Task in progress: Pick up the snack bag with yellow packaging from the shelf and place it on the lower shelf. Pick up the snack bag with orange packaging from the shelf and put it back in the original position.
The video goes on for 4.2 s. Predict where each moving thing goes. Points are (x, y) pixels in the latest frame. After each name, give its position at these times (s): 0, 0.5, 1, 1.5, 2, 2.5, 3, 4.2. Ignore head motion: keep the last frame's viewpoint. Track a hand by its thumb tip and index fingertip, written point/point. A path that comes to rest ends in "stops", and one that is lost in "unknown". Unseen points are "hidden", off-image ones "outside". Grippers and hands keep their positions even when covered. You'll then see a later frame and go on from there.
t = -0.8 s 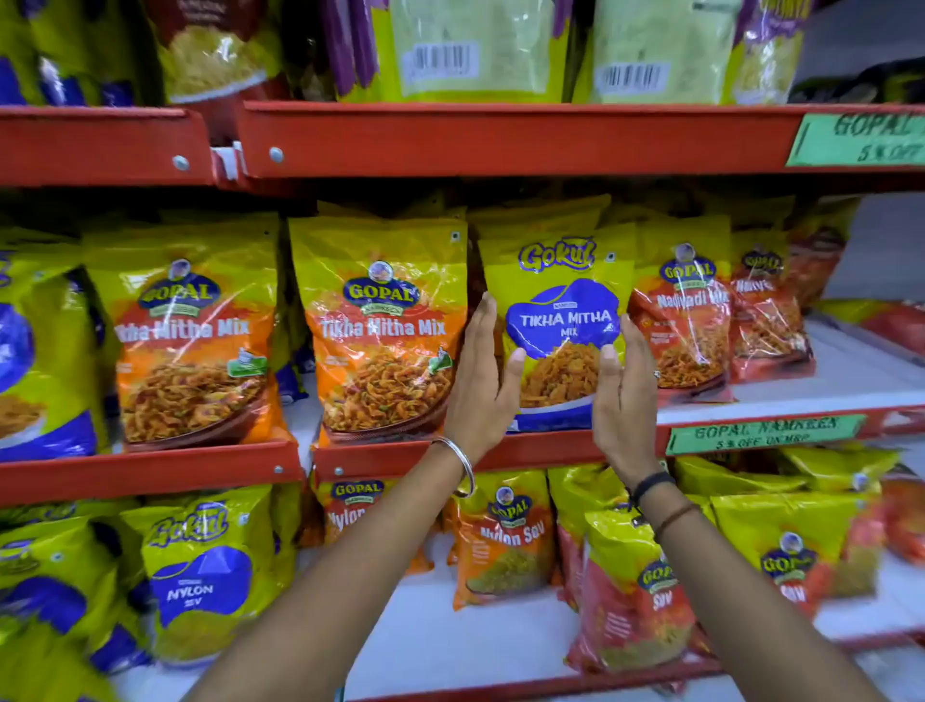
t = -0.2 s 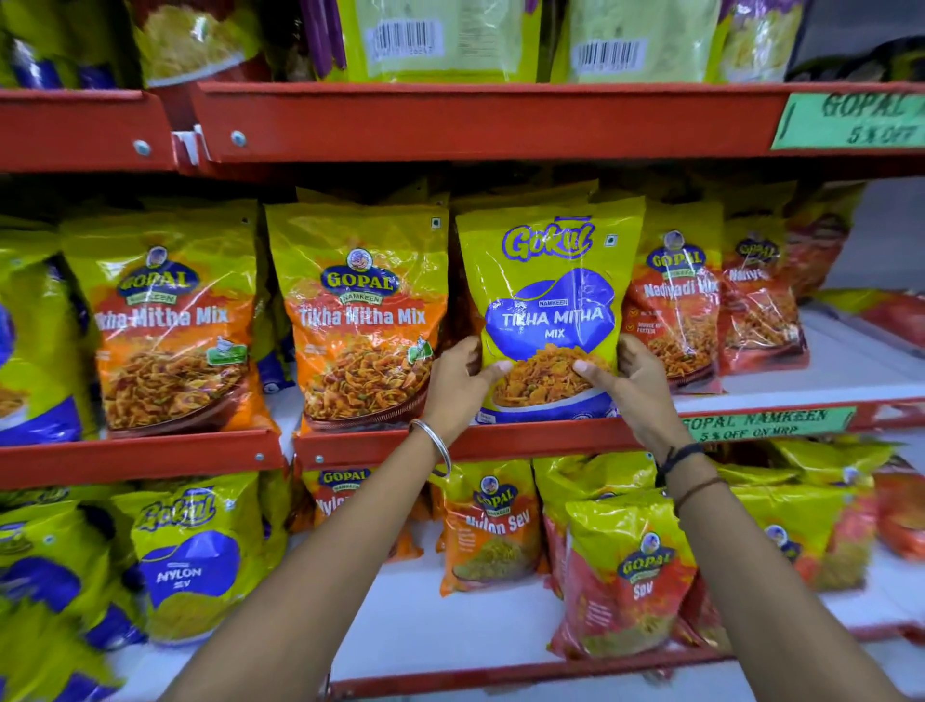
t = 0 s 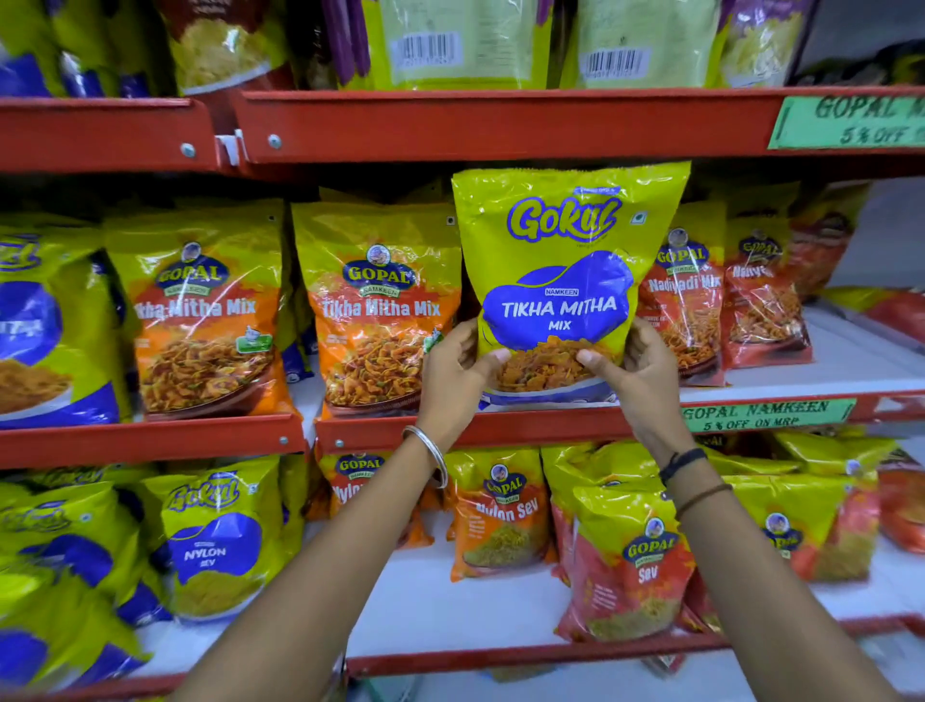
yellow and blue Gokul Tikha Mitha Mix bag: (561, 290) (479, 440) (414, 543) (404, 535) stops
orange and yellow Gopal Tikha Mitha Mix bag: (202, 314) (202, 314) (202, 314) (202, 314) (197, 310) (213, 311) (294, 338) (547, 282)
left hand: (504, 353)/(499, 320) (419, 512)/(415, 474) (366, 604)/(362, 563) (361, 558)/(348, 532) (158, 357)/(132, 331) (165, 377)/(158, 356) (223, 437)/(206, 398) (502, 383)/(470, 338)
right hand: (580, 355)/(597, 318) (495, 513)/(518, 477) (434, 600)/(450, 561) (425, 563)/(446, 537) (259, 374)/(286, 347) (225, 373)/(260, 345) (333, 421)/(351, 379) (586, 367)/(605, 334)

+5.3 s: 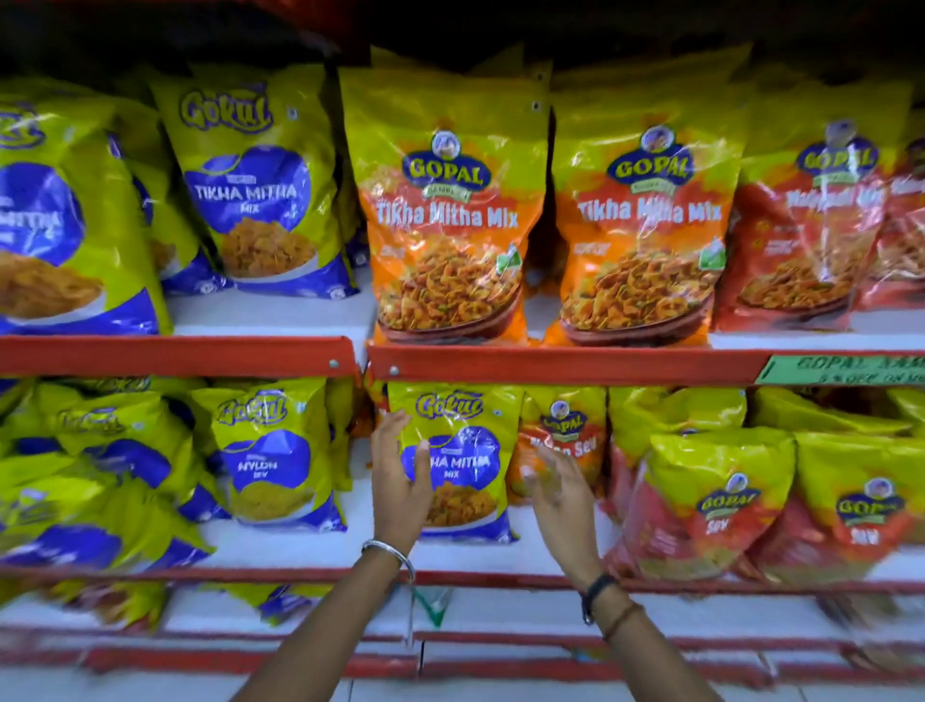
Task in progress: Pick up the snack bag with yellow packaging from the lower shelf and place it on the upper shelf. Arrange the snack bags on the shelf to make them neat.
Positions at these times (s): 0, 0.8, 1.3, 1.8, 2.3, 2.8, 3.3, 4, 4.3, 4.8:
yellow and blue Gokul Tikha Mitha Mix bag: (455, 460) (449, 489) (335, 398) (271, 357) (224, 203) (246, 221) (264, 229) (242, 222) stops
orange and yellow Gopal Tikha Mitha Mix bag: (646, 214) (646, 214) (646, 214) (646, 214) (646, 214) (646, 214) (646, 214) (646, 214) (646, 214) (632, 229)
left hand: (421, 440)/(413, 415) (405, 537)/(400, 499) (268, 471)/(264, 429) (190, 410)/(187, 372) (165, 270)/(122, 225) (144, 154)/(153, 165) (149, 144)/(149, 134) (336, 266)/(314, 195) (435, 272)/(421, 207) (582, 175)/(545, 127)
right hand: (520, 468)/(528, 451) (465, 537)/(487, 494) (356, 475)/(368, 430) (301, 408)/(314, 364) (256, 265)/(276, 213) (250, 153)/(309, 164) (313, 139)/(336, 133) (383, 256)/(406, 193) (455, 260)/(475, 202) (736, 161)/(744, 156)

